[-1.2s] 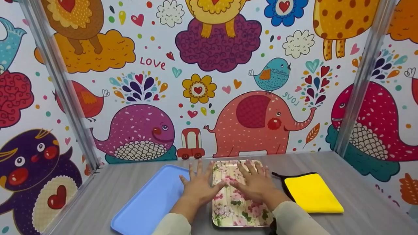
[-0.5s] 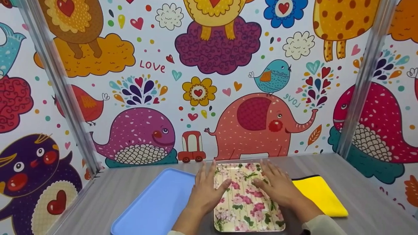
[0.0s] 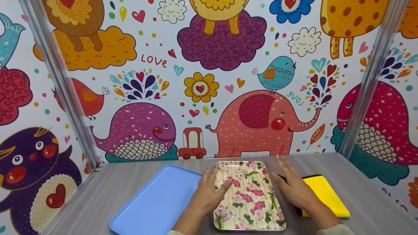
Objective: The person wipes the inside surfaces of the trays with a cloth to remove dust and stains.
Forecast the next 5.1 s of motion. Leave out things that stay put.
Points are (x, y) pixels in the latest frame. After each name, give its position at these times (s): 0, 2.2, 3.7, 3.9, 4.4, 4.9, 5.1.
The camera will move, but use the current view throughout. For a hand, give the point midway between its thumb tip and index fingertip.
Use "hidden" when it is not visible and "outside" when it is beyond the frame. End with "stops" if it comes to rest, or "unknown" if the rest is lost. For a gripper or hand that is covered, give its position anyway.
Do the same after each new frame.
yellow cloth with black trim: (320, 195) (320, 195) (311, 191) (311, 190) (308, 186) (308, 182) (307, 179)
left hand: (223, 174) (216, 208) (218, 206) (221, 208) (224, 204) (228, 202) (228, 200)
right hand: (274, 166) (330, 197) (322, 186) (319, 183) (313, 178) (312, 174) (314, 170)

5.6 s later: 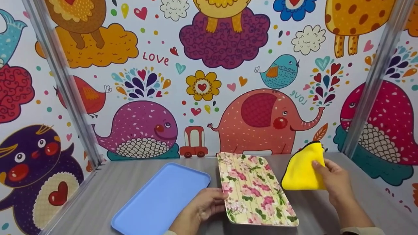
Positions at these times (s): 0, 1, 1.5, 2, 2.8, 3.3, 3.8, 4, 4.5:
floral patterned tray: (253, 187) (253, 181) (252, 181) (251, 181) stops
yellow cloth with black trim: (306, 170) (275, 173) (271, 175) (271, 178) (272, 178) (270, 179) (260, 183) (258, 185) (254, 186)
right hand: (315, 162) (279, 177) (274, 186) (275, 191) (273, 195) (266, 198) (255, 202) (253, 204) (251, 207)

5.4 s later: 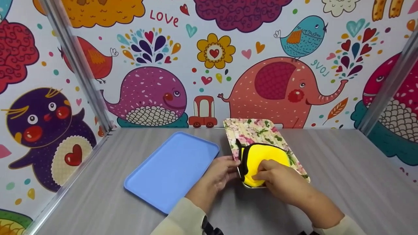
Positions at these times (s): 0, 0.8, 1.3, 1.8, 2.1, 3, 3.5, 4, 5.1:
yellow cloth with black trim: (264, 163) (266, 160) (272, 158) (279, 155) (286, 154) (292, 154) (294, 156) (292, 159) (265, 161)
right hand: (257, 187) (265, 183) (271, 181) (278, 176) (283, 174) (289, 179) (288, 180) (283, 178) (257, 184)

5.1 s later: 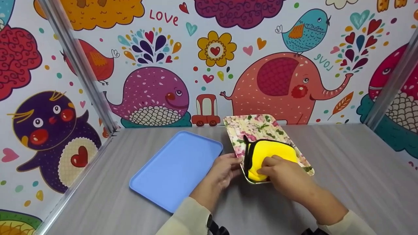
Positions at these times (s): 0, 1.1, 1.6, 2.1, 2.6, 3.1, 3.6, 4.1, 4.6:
yellow cloth with black trim: (269, 158) (269, 145) (275, 139) (279, 140) (276, 141) (266, 141) (260, 142) (259, 139) (269, 135)
right hand: (261, 181) (270, 167) (275, 162) (273, 159) (265, 159) (254, 159) (248, 162) (255, 160) (265, 154)

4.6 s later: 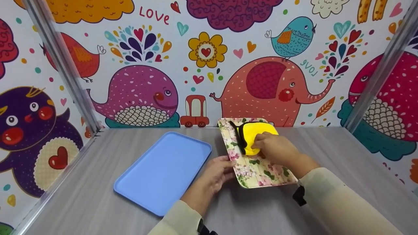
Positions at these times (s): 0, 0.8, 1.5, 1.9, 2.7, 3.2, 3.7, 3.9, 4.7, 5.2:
yellow cloth with black trim: (258, 136) (265, 134) (250, 134) (246, 132) (244, 130) (247, 127) (256, 125) (256, 125) (246, 123) (242, 125)
right hand: (254, 155) (255, 150) (239, 149) (234, 147) (233, 147) (243, 146) (254, 144) (254, 143) (241, 141) (237, 143)

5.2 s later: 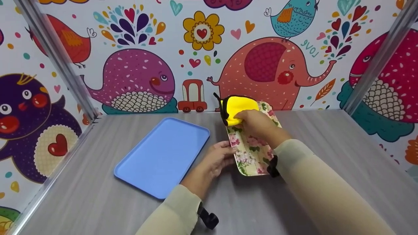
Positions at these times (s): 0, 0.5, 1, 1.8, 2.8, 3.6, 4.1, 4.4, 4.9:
yellow cloth with black trim: (240, 110) (235, 115) (235, 116) (250, 113) (252, 113) (240, 121) (237, 126) (240, 126) (252, 122)
right hand: (235, 128) (235, 131) (241, 131) (249, 127) (249, 131) (240, 139) (241, 143) (248, 142) (258, 139)

